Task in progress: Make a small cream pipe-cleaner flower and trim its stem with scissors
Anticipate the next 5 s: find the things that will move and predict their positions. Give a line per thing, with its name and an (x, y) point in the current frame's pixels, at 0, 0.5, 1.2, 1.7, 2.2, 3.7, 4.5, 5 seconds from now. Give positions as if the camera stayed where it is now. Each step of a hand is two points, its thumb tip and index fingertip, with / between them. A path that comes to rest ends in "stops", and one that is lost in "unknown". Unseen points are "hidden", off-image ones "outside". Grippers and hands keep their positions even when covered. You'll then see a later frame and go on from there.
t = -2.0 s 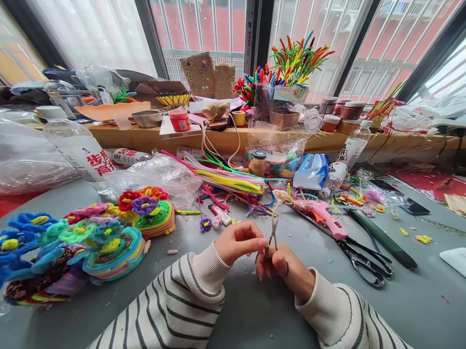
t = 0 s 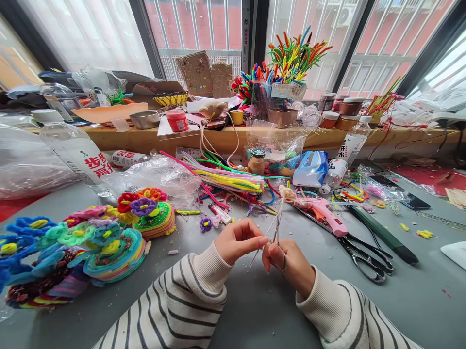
cream pipe-cleaner flower: (285, 194) (282, 198) (276, 203) (281, 207) (274, 204) (272, 207) stops
small silver scissors: (277, 237) (276, 236) (270, 245) (271, 245) (269, 244) (267, 246) stops
left hand: (273, 241)/(259, 241) (273, 245)/(260, 245) (273, 238)/(262, 244) (272, 239)/(261, 246) (267, 235)/(260, 243) (271, 237)/(259, 243) (268, 232)/(261, 242) (265, 232)/(259, 242)
right hand: (270, 245)/(268, 276) (266, 244)/(269, 276) (262, 258)/(265, 284) (265, 257)/(266, 281) (261, 256)/(270, 284) (259, 258)/(272, 284) (257, 262)/(274, 284) (258, 262)/(275, 290)

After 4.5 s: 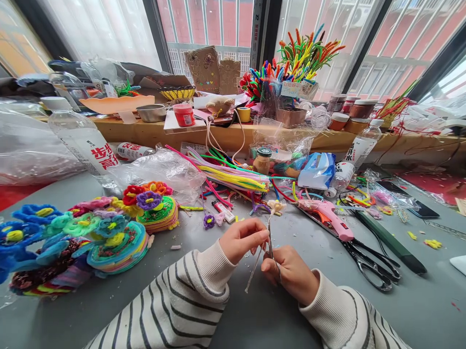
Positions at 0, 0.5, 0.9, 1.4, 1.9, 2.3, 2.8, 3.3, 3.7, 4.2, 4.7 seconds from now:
cream pipe-cleaner flower: (275, 207) (276, 206) (279, 208) (276, 207) (276, 209) (278, 210) (280, 209) (257, 193) (262, 208) (272, 223) (284, 214)
small silver scissors: (271, 248) (270, 248) (272, 249) (271, 247) (271, 248) (273, 248) (272, 248) (278, 251) (294, 234) (295, 232) (297, 232)
left hand: (274, 232)/(266, 242) (271, 232)/(264, 242) (274, 232)/(266, 244) (277, 234)/(267, 245) (276, 234)/(267, 245) (277, 236)/(269, 247) (276, 233)/(268, 243) (261, 217)/(256, 219) (266, 225)/(262, 226) (275, 244)/(270, 248) (276, 247)/(269, 252)
right hand: (261, 262)/(276, 286) (263, 262)/(278, 292) (266, 264)/(272, 292) (264, 260)/(274, 290) (265, 261)/(275, 290) (268, 260)/(271, 287) (262, 256)/(278, 287) (253, 261)/(251, 276) (268, 234)/(262, 235) (273, 230)/(268, 236) (275, 227)/(268, 231)

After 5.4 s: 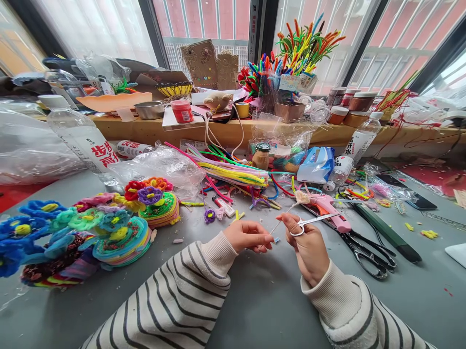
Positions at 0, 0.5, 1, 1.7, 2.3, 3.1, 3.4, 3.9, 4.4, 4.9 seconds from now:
cream pipe-cleaner flower: (301, 198) (303, 192) (269, 199) (241, 184) (246, 187) (246, 186) (241, 186) (252, 189) stops
small silver scissors: (307, 222) (305, 223) (287, 234) (282, 238) (266, 257) (264, 256) (271, 247) (273, 247) (264, 254) (263, 254)
left hand: (276, 239)/(270, 243) (276, 236)/(268, 243) (269, 222)/(263, 223) (253, 206)/(256, 205) (258, 211)/(261, 212) (258, 210)/(260, 211) (255, 208)/(257, 209) (258, 209)/(257, 213) (261, 214)/(257, 219) (262, 213)/(257, 219)
right hand: (283, 216)/(277, 218) (280, 217)/(273, 220) (263, 237)/(260, 245) (277, 234)/(255, 269) (272, 281)/(255, 306) (255, 268)/(278, 299) (262, 261)/(269, 295) (265, 257)/(261, 291) (270, 278)/(261, 302) (263, 275)/(271, 301)

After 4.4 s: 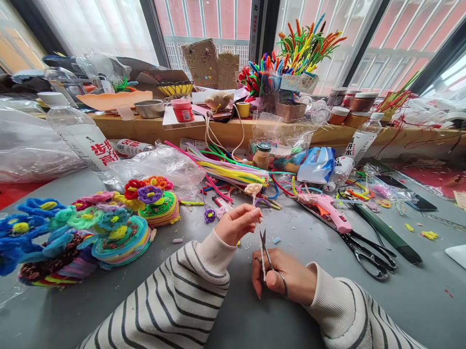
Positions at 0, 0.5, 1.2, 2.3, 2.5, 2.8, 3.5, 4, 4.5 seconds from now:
cream pipe-cleaner flower: (253, 191) (255, 190) (242, 184) (247, 181) (247, 181) (242, 180) (251, 187) (250, 184) (248, 184)
small silver scissors: (264, 254) (263, 254) (278, 246) (264, 256) stops
left hand: (262, 213)/(258, 219) (262, 213)/(257, 218) (253, 205)/(250, 209) (263, 213)/(260, 216) (262, 213)/(259, 215) (259, 211)/(258, 213) (264, 216)/(262, 220) stops
right hand: (271, 278)/(260, 302) (263, 275)/(271, 301) (254, 258)/(253, 273) (272, 279)/(270, 310) (269, 282)/(271, 309) (257, 278)/(273, 307) (274, 287)/(264, 311) (266, 281)/(266, 311) (267, 278)/(262, 309)

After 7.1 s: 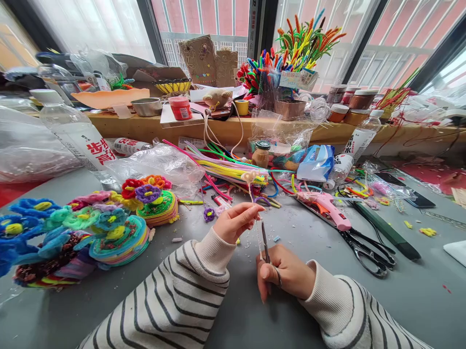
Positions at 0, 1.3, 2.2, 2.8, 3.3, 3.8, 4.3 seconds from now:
cream pipe-cleaner flower: (248, 178) (264, 197) (245, 183) (248, 184) (246, 185) (243, 186) (250, 187)
small silver scissors: (267, 253) (274, 245) (265, 246) (261, 253) stops
left hand: (259, 210)/(261, 211) (271, 228)/(271, 238) (257, 206)/(256, 217) (261, 211)/(257, 219) (261, 209)/(255, 221) (259, 208)/(252, 219) (262, 211)/(253, 222)
right hand: (261, 270)/(264, 304) (261, 261)/(260, 294) (280, 274)/(256, 296) (261, 282)/(267, 305) (280, 281)/(271, 304) (271, 279)/(269, 303) (269, 283)/(269, 303)

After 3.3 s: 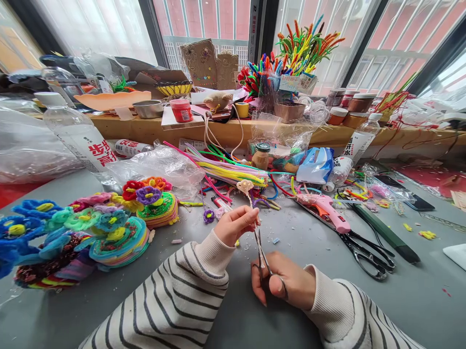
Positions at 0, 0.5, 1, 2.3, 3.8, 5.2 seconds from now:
left hand: (260, 212)/(255, 223) (259, 210)/(251, 221) (261, 213)/(252, 224) (257, 209)/(251, 218) (252, 205)/(252, 212) (252, 207)/(252, 210)
right hand: (279, 283)/(270, 307) (270, 282)/(268, 305) (268, 285)/(268, 305) (259, 278)/(268, 304) (259, 278)/(266, 303) (271, 276)/(267, 302)

